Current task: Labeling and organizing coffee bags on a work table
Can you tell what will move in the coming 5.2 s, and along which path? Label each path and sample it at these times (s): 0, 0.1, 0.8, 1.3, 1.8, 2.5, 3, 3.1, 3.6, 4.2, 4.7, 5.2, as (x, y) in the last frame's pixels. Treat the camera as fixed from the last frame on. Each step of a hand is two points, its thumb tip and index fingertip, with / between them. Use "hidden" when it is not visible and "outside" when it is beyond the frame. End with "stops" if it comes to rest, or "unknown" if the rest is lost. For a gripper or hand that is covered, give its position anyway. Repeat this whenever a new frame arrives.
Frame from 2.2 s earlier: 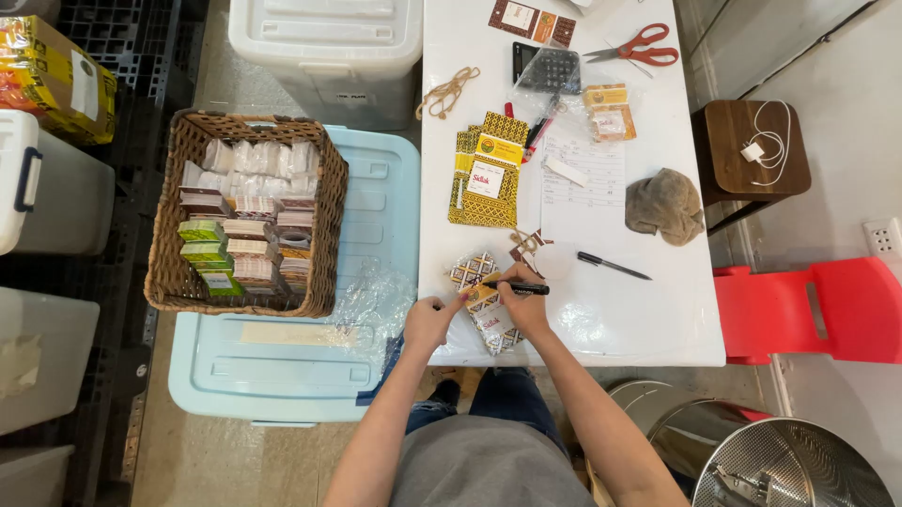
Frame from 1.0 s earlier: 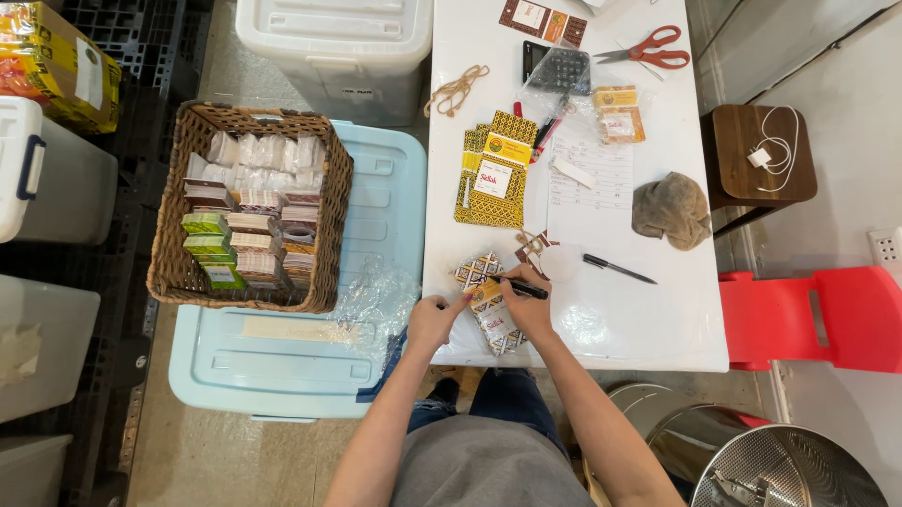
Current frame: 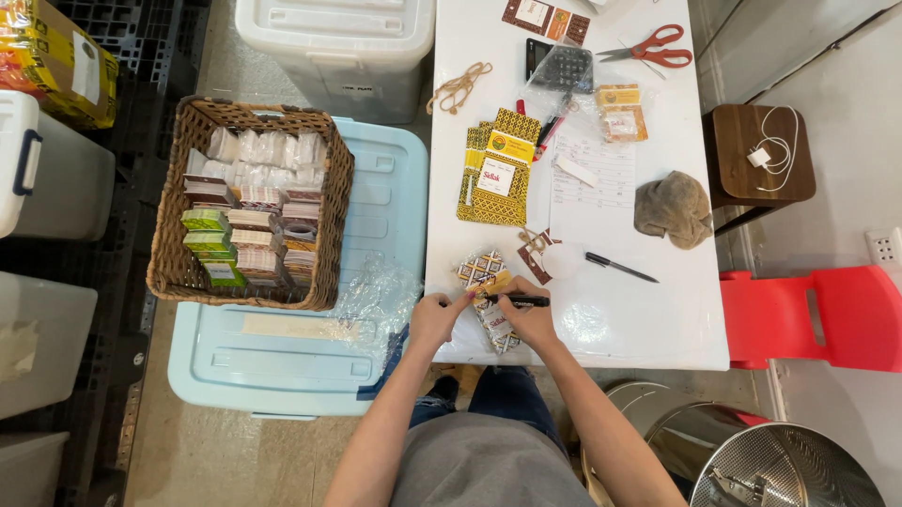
black marker: (523, 300) (522, 300) (533, 301) (532, 300) (539, 301) (506, 295) (501, 307) (512, 309) (588, 322) (592, 304) (597, 238) (613, 237)
left hand: (476, 294)/(455, 318) (475, 294)/(455, 318) (475, 295)/(455, 318) (475, 295)/(455, 318) (475, 296)/(456, 318) (447, 329)/(457, 322) (462, 332)/(476, 318) (473, 332)/(485, 306) (527, 349)/(533, 274) (465, 314)/(441, 290) (544, 306)/(462, 305) (528, 321)/(468, 309)
right hand: (501, 296)/(501, 295) (503, 295)/(501, 294) (515, 294)/(511, 293) (512, 294)/(508, 294) (520, 290)/(517, 294) (484, 294)/(485, 297) (474, 310)/(478, 311) (487, 310)/(488, 314) (571, 312)/(560, 320) (578, 297)/(587, 317) (589, 244)/(614, 234) (538, 291)/(536, 285)

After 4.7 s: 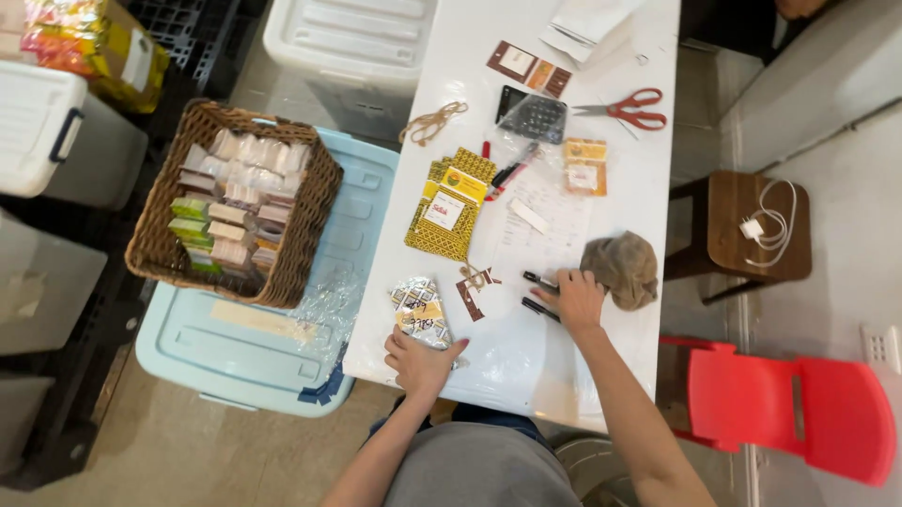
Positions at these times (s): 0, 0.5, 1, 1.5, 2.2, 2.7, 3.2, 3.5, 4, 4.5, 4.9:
black marker: (544, 284) (567, 283) stops
plastic-wrapped bundle of diamond-patterned packaging: (421, 318) (420, 319) (421, 328) (332, 301) (236, 239) (201, 253) (167, 238) (184, 234) (181, 242) (196, 242) (167, 223)
left hand: (468, 343)/(394, 327) (451, 354)/(399, 333) (423, 374)/(391, 322) (353, 341)/(319, 296) (244, 342)/(240, 334) (238, 351)/(232, 335) (149, 251)/(159, 261) (178, 251)/(201, 272) (163, 237)/(196, 257) (195, 228)/(221, 245) (175, 227)/(200, 237)
right hand: (536, 290)/(562, 284) (469, 327)/(471, 321) (443, 299)/(438, 298) (334, 291)/(338, 286) (269, 233)/(276, 234) (230, 259)/(234, 253) (192, 245)/(201, 236) (196, 193)/(197, 184) (186, 207)/(199, 188) (204, 202)/(202, 187) (192, 176)/(197, 157)

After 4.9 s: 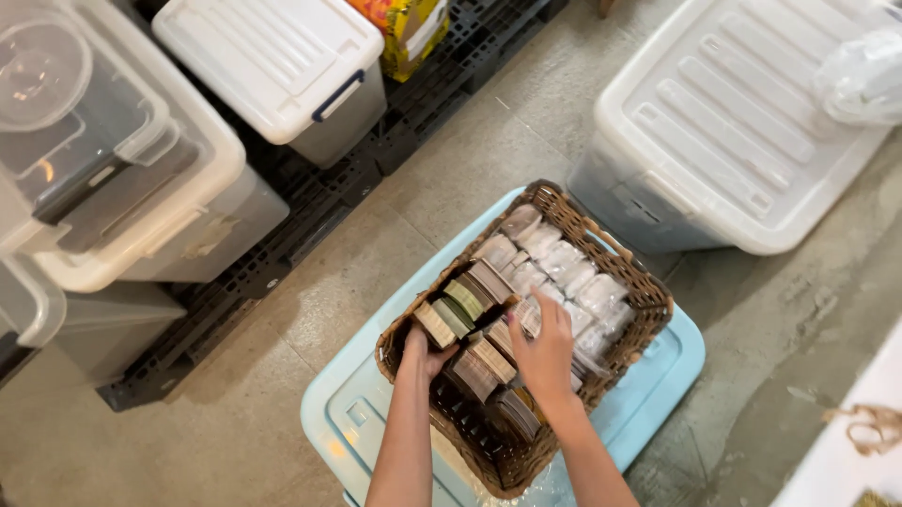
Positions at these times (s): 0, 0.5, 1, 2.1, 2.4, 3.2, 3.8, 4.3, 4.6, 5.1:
plastic-wrapped bundle of diamond-patterned packaging: (433, 325) (483, 345) stops
stack of yellow patterned packaging sleeves: (874, 500) (874, 500) (874, 500) outside outside (780, 504) outside outside outside outside
left hand: (423, 312)/(433, 322) (409, 331)/(426, 323) (663, 452)/(671, 442) outside/(787, 499) outside/(772, 498) (764, 481)/(751, 473) outside outside outside outside
right hand: (513, 314)/(528, 288) outside outside outside outside outside outside outside outside outside

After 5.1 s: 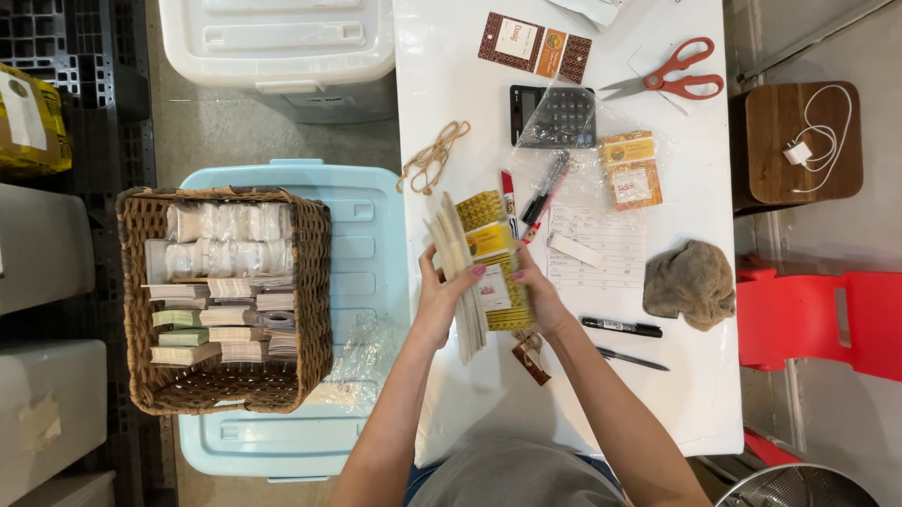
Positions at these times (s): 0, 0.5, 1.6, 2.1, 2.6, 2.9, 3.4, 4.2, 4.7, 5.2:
stack of yellow patterned packaging sleeves: (475, 275) (478, 270) (479, 262) (487, 257) (486, 253) (494, 247) (490, 236) (471, 270) stops
left hand: (491, 261)/(442, 241) (495, 264)/(443, 238) (503, 265)/(447, 231) (479, 247)/(452, 216) (470, 231)/(454, 226) (477, 218)/(492, 237) (449, 212)/(481, 223) (481, 257)/(446, 230) (451, 266)/(428, 242) (479, 293)/(429, 229)
right hand: (510, 273)/(497, 246) (478, 291)/(484, 247) (466, 308)/(487, 231) (520, 274)/(516, 241) (523, 262)/(503, 244) (521, 256)/(503, 237) (532, 237)/(500, 217) (480, 305)/(482, 230) (454, 334)/(463, 245) (465, 299)/(472, 258)

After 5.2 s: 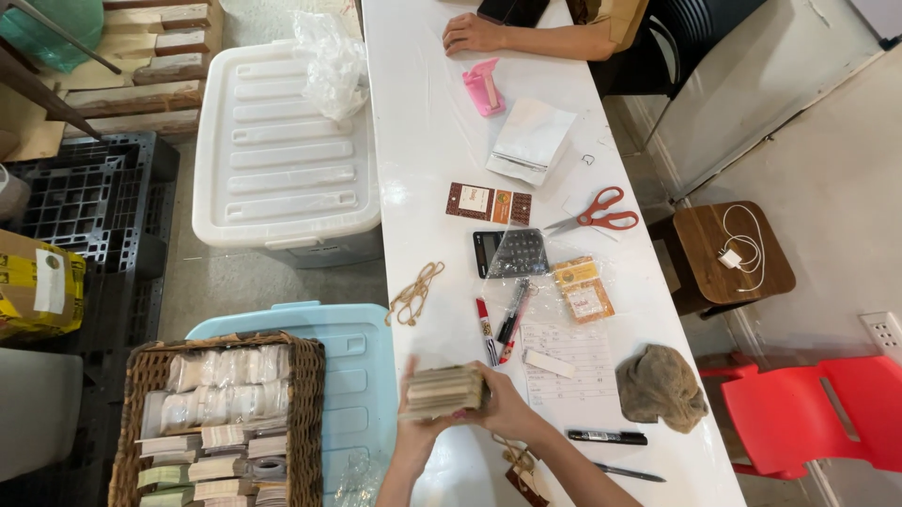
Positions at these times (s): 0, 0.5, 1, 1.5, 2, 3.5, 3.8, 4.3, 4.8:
stack of yellow patterned packaging sleeves: (445, 392) (459, 395) (461, 377) (469, 392) (467, 394) (455, 371) (454, 371) (453, 385) (456, 411)
left hand: (460, 412)/(412, 356) (457, 407)/(447, 368) (433, 384)/(426, 363) (445, 399)/(450, 377) (445, 401)/(448, 379) (448, 380)/(419, 347) (442, 381)/(418, 346) (448, 397)/(431, 374) (460, 421)/(416, 362)
right hand: (447, 419)/(451, 379) (460, 417)/(453, 368) (456, 373)/(450, 357) (461, 385)/(453, 370) (458, 388)/(451, 374) (468, 375)/(468, 352) (475, 371)/(473, 347) (452, 403)/(459, 346) (448, 424)/(459, 361)

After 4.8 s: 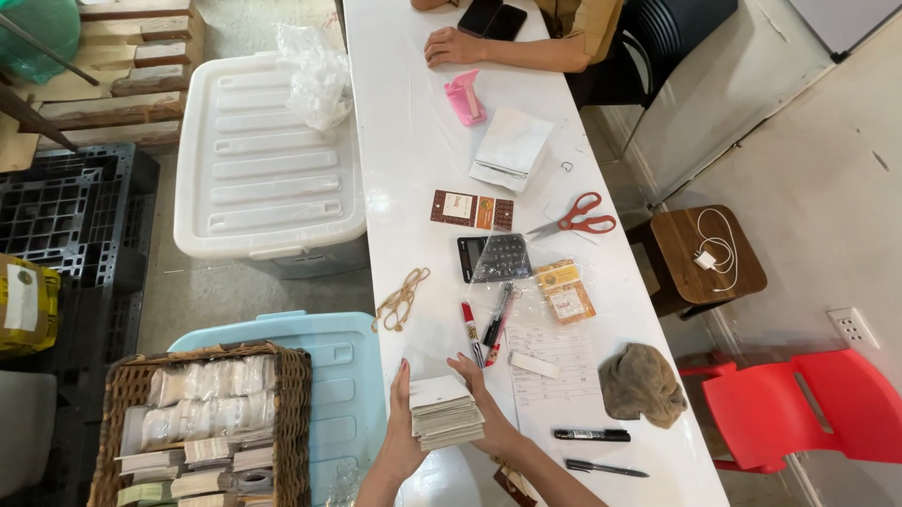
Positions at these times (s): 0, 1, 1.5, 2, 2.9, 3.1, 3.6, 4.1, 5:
stack of yellow patterned packaging sleeves: (445, 411) (430, 425) (438, 439) (438, 439) (426, 432) (412, 430) (395, 468) (422, 465) (459, 411)
crumpled brown cloth: (641, 384) (631, 386) (687, 444) (704, 424) (647, 405) stops
left hand: (450, 421)/(405, 365) (439, 407)/(398, 412) (680, 505)/(679, 426) (698, 450)/(695, 406) (409, 419)/(393, 419) (418, 426)/(388, 414) (402, 476)/(367, 450) (429, 487)/(408, 448) (431, 418)/(412, 404)
right hand: (438, 424)/(448, 363) (637, 374)/(637, 369) (701, 428)/(705, 410) (721, 418)/(715, 405) (431, 420)/(450, 404) (420, 434)/(427, 418) (398, 473)/(402, 448) (432, 465)/(434, 442) (475, 415)/(483, 398)

